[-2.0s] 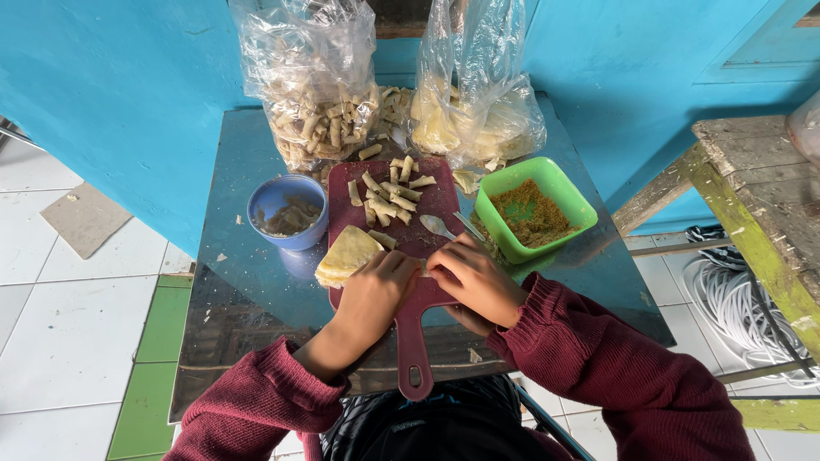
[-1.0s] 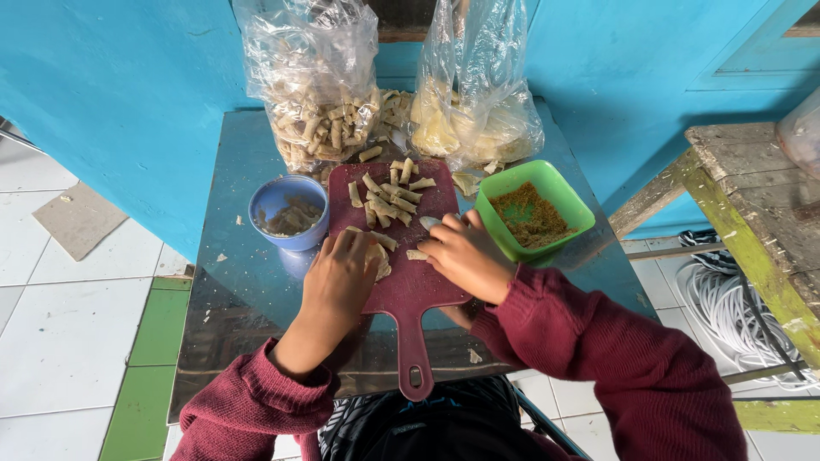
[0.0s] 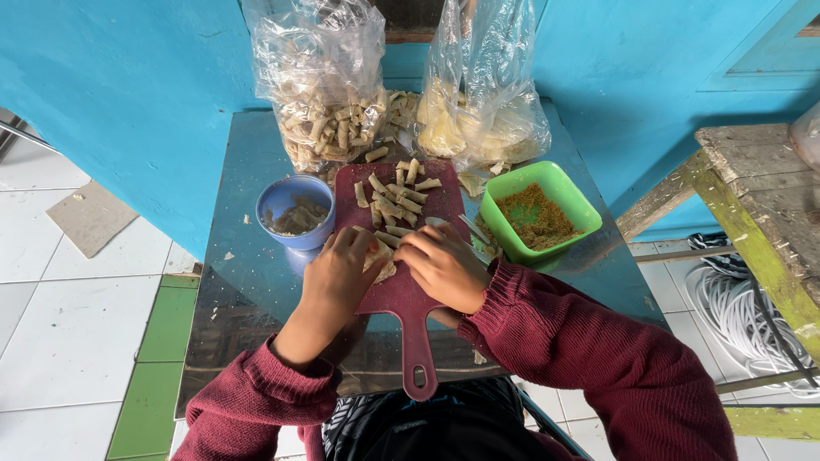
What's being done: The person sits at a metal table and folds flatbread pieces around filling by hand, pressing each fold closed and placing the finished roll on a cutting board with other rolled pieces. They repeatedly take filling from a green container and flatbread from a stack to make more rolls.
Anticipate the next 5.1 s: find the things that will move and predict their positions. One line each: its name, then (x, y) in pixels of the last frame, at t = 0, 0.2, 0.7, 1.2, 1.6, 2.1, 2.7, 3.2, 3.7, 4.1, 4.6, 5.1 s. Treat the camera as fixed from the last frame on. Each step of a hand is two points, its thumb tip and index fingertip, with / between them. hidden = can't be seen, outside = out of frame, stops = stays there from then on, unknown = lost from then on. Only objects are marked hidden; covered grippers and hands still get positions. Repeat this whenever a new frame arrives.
single thin flatbread piece: hidden hidden (366, 256) (365, 258) (364, 258) (364, 257) (362, 252) (420, 223) (444, 267) (445, 268) (439, 269) (436, 270)
white plastic spoon: (438, 224) (438, 224) (438, 224) (438, 224) (438, 224) (438, 224) (438, 224) (442, 228) (445, 231) (444, 235) stops
left hand: (383, 261)/(371, 249) (371, 251)/(368, 243) (356, 256)/(337, 244) (348, 248)/(338, 238) (340, 255)/(333, 249) (346, 249)/(335, 246) (347, 232)/(338, 228) (405, 226)/(407, 202) (420, 272)/(417, 263) (429, 281)/(430, 273) (407, 293)/(409, 286) (408, 293)/(408, 286)
right hand: (411, 266)/(399, 258) (412, 270)/(386, 256) (411, 270)/(393, 259) (407, 271)/(392, 258) (404, 272)/(390, 258) (403, 272)/(390, 258) (388, 291)/(368, 268) (457, 219)/(435, 215) (462, 248)/(455, 230) (466, 248)/(459, 228) (469, 256)/(444, 250) (465, 258)/(439, 235)

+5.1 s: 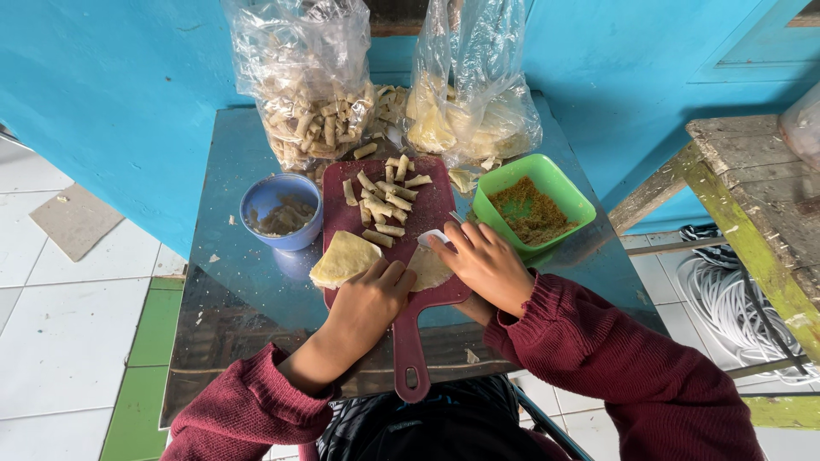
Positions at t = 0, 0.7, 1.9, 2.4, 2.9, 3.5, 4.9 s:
white plastic spoon: (437, 237) (440, 212) (436, 227) stops
left hand: (401, 291)/(401, 284) (399, 293)/(401, 284) (395, 289)/(403, 278) (405, 292)/(409, 278) (406, 294)/(415, 272) (404, 295)/(416, 275) (423, 299)/(427, 278)
right hand: (458, 254)/(432, 232) (464, 240)/(442, 213) (511, 229)/(509, 222) (471, 227)/(475, 224) (431, 276)/(429, 271) (431, 271)/(433, 268) (445, 273)/(439, 268)

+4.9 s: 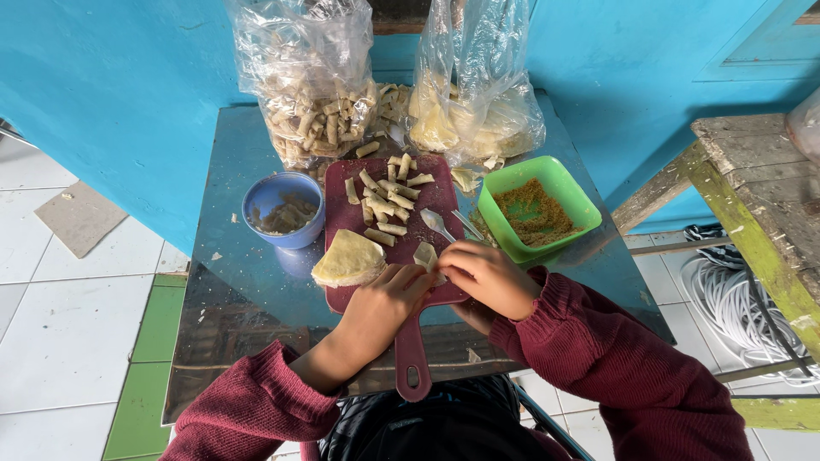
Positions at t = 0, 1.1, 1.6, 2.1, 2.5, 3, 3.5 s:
left hand: (425, 298)/(429, 277) (422, 276)/(422, 266) (422, 270)/(419, 260) (416, 267)/(419, 254) (424, 280)/(426, 264) (421, 287)/(428, 270) (415, 295)/(431, 270)
right hand: (447, 272)/(441, 267) (446, 294)/(439, 276) (438, 271)/(436, 264) (439, 262)/(439, 251) (455, 248)/(449, 242) (454, 265)/(454, 253) (442, 262)/(435, 244)

